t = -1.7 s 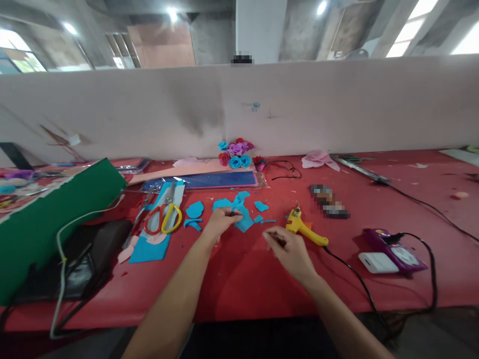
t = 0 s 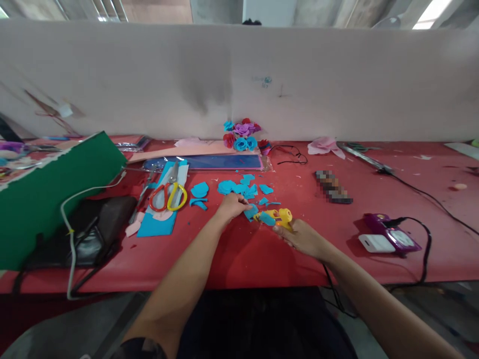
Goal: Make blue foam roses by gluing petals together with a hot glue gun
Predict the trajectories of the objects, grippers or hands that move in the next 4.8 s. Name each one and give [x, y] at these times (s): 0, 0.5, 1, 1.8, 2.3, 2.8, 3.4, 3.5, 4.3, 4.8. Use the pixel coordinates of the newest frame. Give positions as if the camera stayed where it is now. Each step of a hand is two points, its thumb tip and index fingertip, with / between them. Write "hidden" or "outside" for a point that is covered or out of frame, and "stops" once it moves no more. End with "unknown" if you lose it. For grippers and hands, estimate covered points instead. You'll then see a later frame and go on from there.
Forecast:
blue foam rose: hidden hidden hidden [243, 187] [252, 192] [240, 172] [248, 177] [247, 176] [252, 180] [252, 180]
blue foam petal: [251, 211] [250, 211] [252, 213] [250, 202] [251, 211] [263, 181] [263, 178] [261, 178] [258, 179] hidden
yellow hot glue gun: [281, 217] [282, 216] [289, 211] [297, 201] [310, 202] stops
left hand: [253, 208]/[247, 208] [252, 208]/[247, 208] [252, 208]/[247, 208] [250, 198]/[245, 197] [252, 205]/[247, 205] [237, 178]/[242, 182] [247, 184]/[246, 184] [249, 185]/[246, 185] [252, 190]/[248, 190] [251, 190]/[249, 189]
right hand: [271, 227]/[284, 241] [272, 224]/[287, 239] [278, 219]/[292, 234] [292, 203]/[286, 192] [250, 205]/[245, 207] [266, 176]/[266, 175] [269, 174]/[267, 175] [268, 174]/[265, 175] [263, 177]/[260, 177] [262, 178]/[257, 177]

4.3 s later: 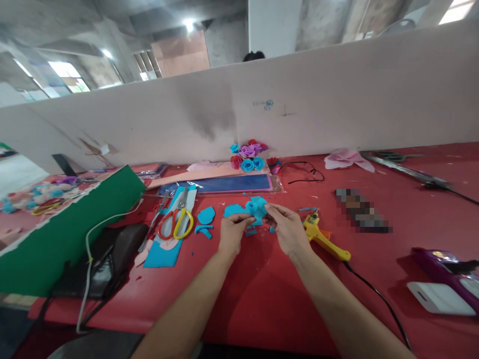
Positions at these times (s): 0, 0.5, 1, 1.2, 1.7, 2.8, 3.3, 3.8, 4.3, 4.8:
right hand: [265, 206]/[263, 205] [263, 207]/[259, 204] [267, 206]/[262, 206] [261, 213]/[259, 207] [256, 218]/[251, 212] [258, 217]/[255, 219] [253, 220]/[251, 219] [257, 217]/[253, 223] [257, 218]/[254, 224] [257, 216]/[251, 216]

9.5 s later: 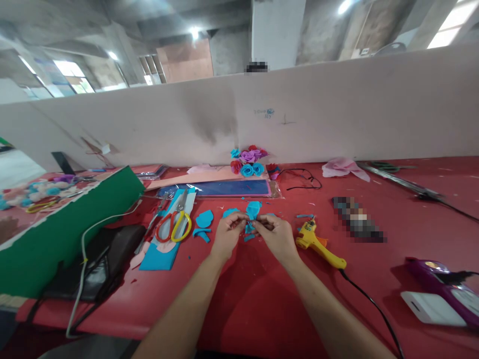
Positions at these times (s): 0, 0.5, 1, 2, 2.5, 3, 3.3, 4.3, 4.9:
right hand: [253, 222]/[252, 222] [251, 224]/[249, 223] [253, 224]/[249, 225] [253, 226]/[248, 222] [256, 222]/[254, 221] [252, 223]/[249, 224] [253, 226]/[248, 229] [250, 226]/[245, 228] [253, 224]/[248, 224]

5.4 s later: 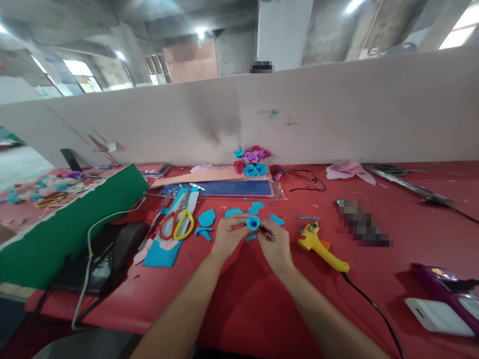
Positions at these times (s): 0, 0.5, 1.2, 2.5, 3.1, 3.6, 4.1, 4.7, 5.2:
right hand: [255, 228]/[250, 231] [253, 226]/[248, 226] [266, 215]/[263, 214] [260, 219]/[256, 222] [261, 218]/[257, 218] [261, 221]/[255, 222] [261, 220]/[257, 226] [260, 220]/[257, 225] [266, 211]/[262, 222]

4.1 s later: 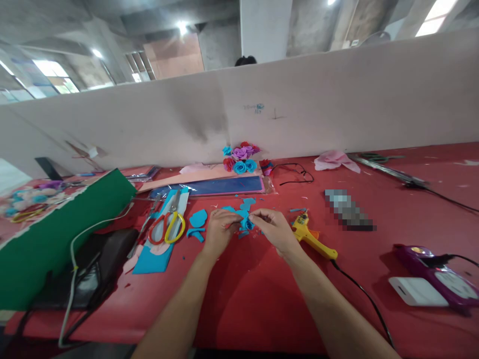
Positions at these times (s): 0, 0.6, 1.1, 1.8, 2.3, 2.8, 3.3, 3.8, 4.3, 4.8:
left hand: [241, 222]/[247, 223] [240, 220]/[246, 221] [242, 220]/[246, 219] [243, 221]/[248, 224] [243, 222]/[248, 227] [245, 222]/[248, 229] [247, 227]/[247, 235] [242, 221]/[246, 226] [242, 222]/[246, 227] [242, 222]/[249, 223]
right hand: [250, 216]/[247, 223] [249, 216]/[246, 221] [255, 207]/[252, 218] [253, 209]/[250, 217] [252, 214]/[252, 220] [249, 215]/[252, 222] stops

